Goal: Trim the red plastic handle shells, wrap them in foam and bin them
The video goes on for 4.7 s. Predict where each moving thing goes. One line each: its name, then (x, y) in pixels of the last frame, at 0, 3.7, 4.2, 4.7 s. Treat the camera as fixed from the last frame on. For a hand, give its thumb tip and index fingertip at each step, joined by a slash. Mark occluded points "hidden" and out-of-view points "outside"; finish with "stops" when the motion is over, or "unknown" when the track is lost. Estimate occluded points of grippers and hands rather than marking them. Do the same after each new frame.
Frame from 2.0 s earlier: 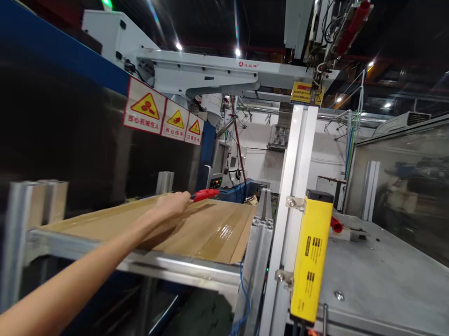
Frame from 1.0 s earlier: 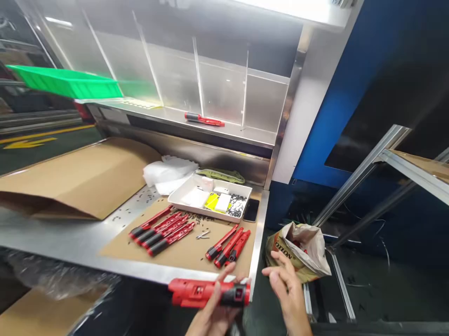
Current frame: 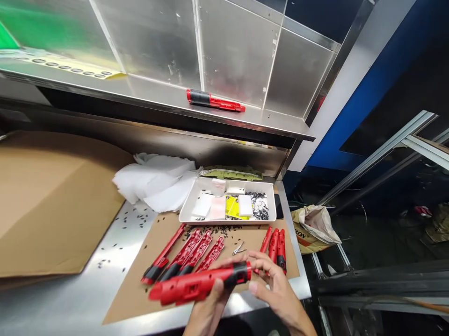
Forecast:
red and black handle shell: (200, 283) hidden hidden (226, 286)
metal nail clipper: (239, 249) hidden hidden (277, 258)

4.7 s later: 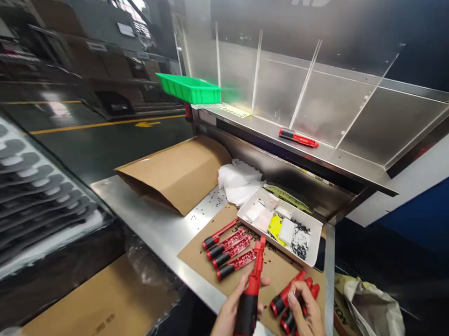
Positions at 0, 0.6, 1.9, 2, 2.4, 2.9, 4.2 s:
red and black handle shell: (251, 289) (252, 285) (256, 281) (256, 282) (257, 281) (258, 285) (261, 287)
metal nail clipper: (303, 308) (288, 280) (267, 308) (266, 305) (263, 304) (266, 307) hidden
left hand: (249, 274)/(254, 265) (254, 274)/(264, 272) (252, 275)/(262, 269) (253, 275)/(262, 271) (255, 272)/(263, 266) (258, 274)/(266, 271) (263, 273)/(269, 274)
right hand: (291, 291)/(285, 303) (290, 275)/(294, 259) (258, 332)/(275, 325) (259, 333)/(276, 324) (257, 330)/(272, 321) outside/(275, 329) unknown

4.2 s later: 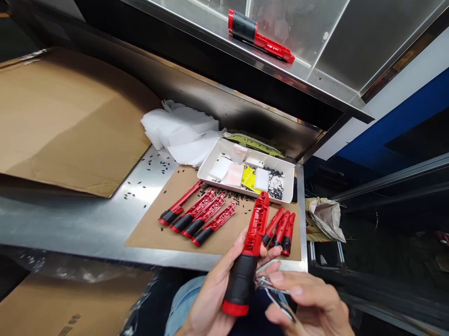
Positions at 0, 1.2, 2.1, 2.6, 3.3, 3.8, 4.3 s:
red and black handle shell: (249, 254) (251, 256) (250, 256) (250, 256) (227, 240) (157, 197) hidden
metal nail clipper: hidden (272, 296) (295, 299) (268, 297) (253, 214) (251, 204) (251, 204)
left hand: (247, 237)/(257, 237) (247, 242)/(257, 233) (247, 238)/(261, 239) (248, 238)/(255, 236) (219, 227)/(242, 224) (174, 206)/(170, 198) unknown

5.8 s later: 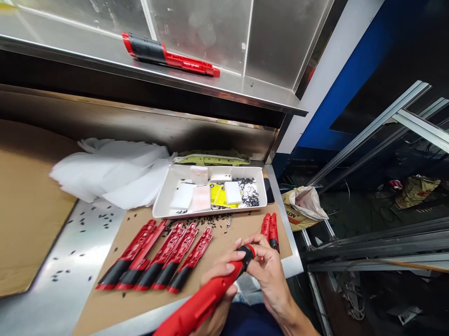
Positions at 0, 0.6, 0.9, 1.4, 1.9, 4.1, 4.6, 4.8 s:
red and black handle shell: (207, 297) (202, 250) (208, 247) (177, 227) (172, 257) (186, 272) (189, 273) (183, 275)
metal nail clipper: (229, 222) (229, 222) (229, 222) (229, 222) hidden (243, 305) (231, 312) (230, 312)
left hand: (233, 282)/(227, 270) (208, 256)/(213, 239) (212, 250)/(219, 233) (203, 234)/(191, 219) (183, 252)/(195, 235) (214, 262)/(224, 246) (213, 263)/(219, 248) (214, 261)/(221, 245)
right hand: (241, 259)/(235, 261) (246, 265)/(230, 256) (228, 294)/(225, 264) (256, 237)/(250, 233) (226, 228)/(230, 225) (256, 323)/(262, 307) (236, 327)/(243, 318) (235, 328)/(243, 318)

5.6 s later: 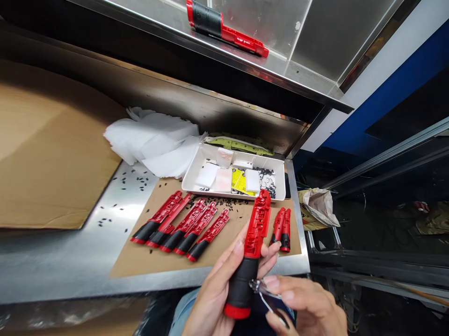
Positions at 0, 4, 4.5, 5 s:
red and black handle shell: (251, 255) hidden (140, 216) (140, 216)
red and black handle shell: (286, 230) (286, 230) (286, 230) (294, 227)
metal nail clipper: (269, 297) hidden (251, 227) (251, 227)

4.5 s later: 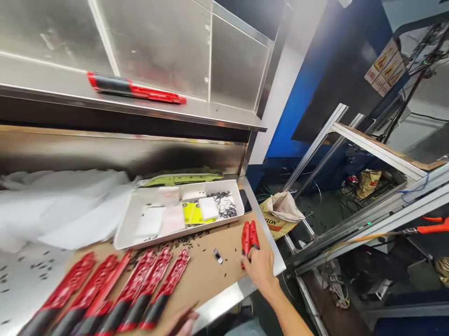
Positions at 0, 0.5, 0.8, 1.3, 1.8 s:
red and black handle shell: (246, 243) (243, 251) (213, 266) (172, 263) hidden
red and black handle shell: (254, 238) (259, 235) (262, 239) (269, 229) (244, 239)
right hand: (248, 254)/(251, 256) (242, 251)/(248, 257) (225, 288)/(229, 272) (270, 230)/(274, 227) (245, 238)/(249, 233)

